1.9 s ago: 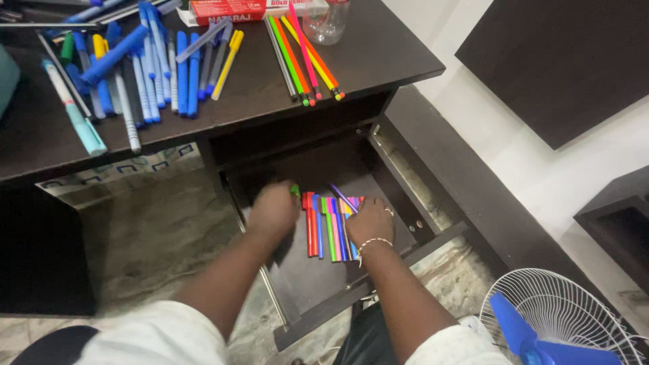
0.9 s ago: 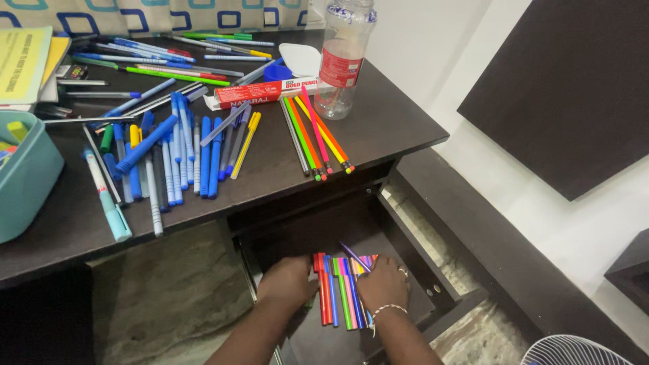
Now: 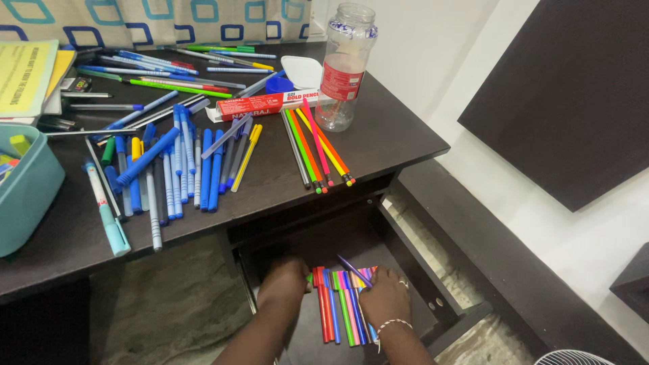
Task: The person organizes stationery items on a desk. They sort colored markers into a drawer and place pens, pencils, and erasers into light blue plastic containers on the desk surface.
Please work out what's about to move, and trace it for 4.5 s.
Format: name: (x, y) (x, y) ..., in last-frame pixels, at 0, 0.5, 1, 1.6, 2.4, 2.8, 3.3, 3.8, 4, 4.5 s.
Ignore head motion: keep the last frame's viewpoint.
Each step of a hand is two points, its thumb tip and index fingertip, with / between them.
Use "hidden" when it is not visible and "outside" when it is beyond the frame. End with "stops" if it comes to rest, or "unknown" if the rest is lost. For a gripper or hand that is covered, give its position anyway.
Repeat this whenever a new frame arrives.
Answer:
bunch of colored markers: (343, 304) (342, 304) (344, 304) (344, 302) (365, 275) (357, 292) (349, 289) (345, 318) (346, 319) (344, 303)
purple marker: (354, 271) (355, 271) (351, 274) (356, 270) (431, 236) (416, 224) (380, 231) (380, 252) (384, 265) (370, 282)
green marker: (309, 279) (309, 279) (310, 279) (310, 271) (327, 282) (318, 277) (313, 278) (311, 283) (307, 283) (296, 281)
left hand: (304, 280)/(304, 275) (303, 282)/(309, 265) (308, 278)/(314, 269) (323, 282)/(313, 263) (332, 289)/(342, 270) (330, 284)/(337, 265) (328, 289)/(328, 270) (314, 295)/(308, 282) (308, 298)/(304, 281) (346, 356)/(347, 294)
right hand: (368, 290)/(376, 280) (369, 289)/(375, 276) (372, 293)/(373, 276) (369, 287)/(375, 274) (428, 250)/(417, 248) (410, 245)/(400, 245) (386, 255)/(387, 256) (391, 268)/(381, 272) (394, 280)/(388, 287) (381, 303)/(385, 304)

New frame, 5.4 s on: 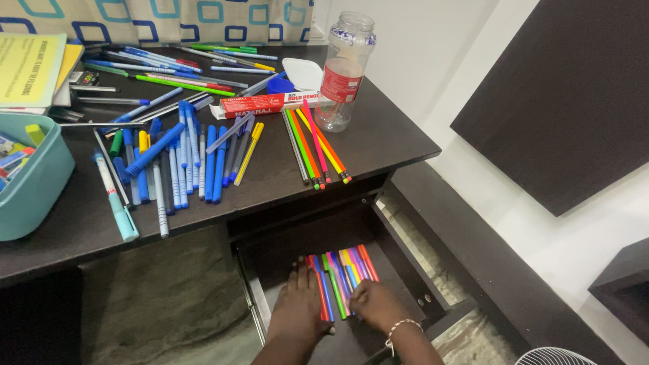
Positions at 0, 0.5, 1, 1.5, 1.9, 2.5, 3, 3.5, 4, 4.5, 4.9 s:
bunch of colored markers: (340, 279) (343, 281) (343, 279) (343, 282) (342, 283) (334, 288) (336, 289) (334, 293) (342, 297) (342, 295) (341, 300)
purple marker: (347, 284) (334, 315) (336, 314) (333, 307) (333, 303) hidden hidden hidden hidden hidden hidden
left hand: (331, 333)/(309, 267) (333, 336)/(314, 269) (337, 331)/(315, 273) (340, 344)/(316, 277) (337, 331)/(318, 285) (332, 325)/(318, 285) (332, 324)/(316, 283) (332, 323)/(317, 281) (332, 350)/(331, 301) (336, 352)/(328, 287) (339, 354)/(328, 284)
right hand: (351, 304)/(359, 302) (334, 327)/(345, 308) (340, 314)/(346, 312) (337, 317)/(344, 314) (339, 317)/(345, 315) (346, 283)/(332, 254) (346, 290)/(329, 256) (341, 304)/(328, 267) (343, 285)/(339, 255) (345, 289)/(342, 255) (343, 303)/(339, 267)

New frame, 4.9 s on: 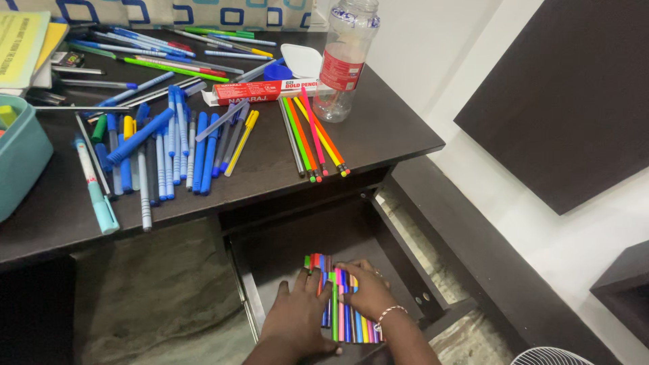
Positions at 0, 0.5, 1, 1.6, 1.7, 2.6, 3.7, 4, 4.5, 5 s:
bunch of colored markers: (340, 300) (343, 305) (341, 306) (339, 305) (339, 306) (339, 307) (343, 312) (345, 310) (342, 282) (343, 282)
green marker: (307, 263) (305, 260) (306, 262) (304, 265) (304, 266) (306, 265) (304, 273) (309, 274) (301, 283) (303, 284)
left hand: (337, 356)/(326, 283) (335, 353)/(323, 284) (330, 357)/(320, 284) (330, 349)/(321, 292) (329, 345)/(322, 291) (320, 342)/(321, 289) (325, 304)/(293, 290) (330, 313)/(315, 288) (325, 290)/(323, 276) (327, 294)/(324, 280)
right hand: (341, 302)/(338, 266) (339, 306)/(339, 269) (339, 309)/(336, 265) (334, 301)/(335, 265) (335, 299)/(336, 264) (338, 297)/(337, 264) (362, 298)/(388, 290) (357, 303)/(376, 294) (356, 289)/(360, 270) (352, 295)/(357, 283)

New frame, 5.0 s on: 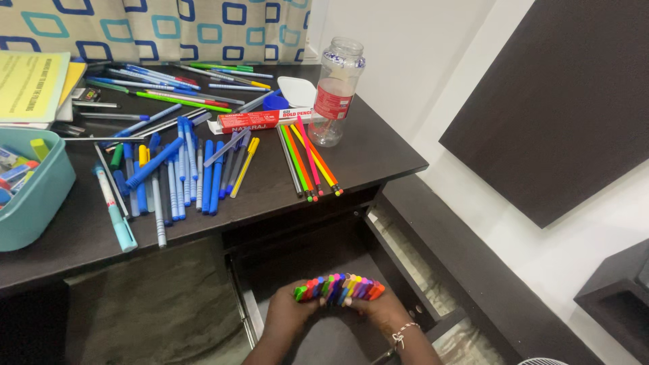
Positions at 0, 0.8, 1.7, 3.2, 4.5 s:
bunch of colored markers: (338, 290) (334, 306) (301, 294) hidden hidden
green marker: (300, 293) (303, 274) hidden hidden hidden
left hand: (323, 302)/(320, 288) (322, 304)/(313, 295) (212, 275)/(220, 257) (187, 191)/(156, 157) unknown
right hand: (346, 302)/(351, 291) (345, 303)/(350, 299) (330, 261)/(334, 235) (257, 154)/(264, 153) (231, 146)/(235, 141)

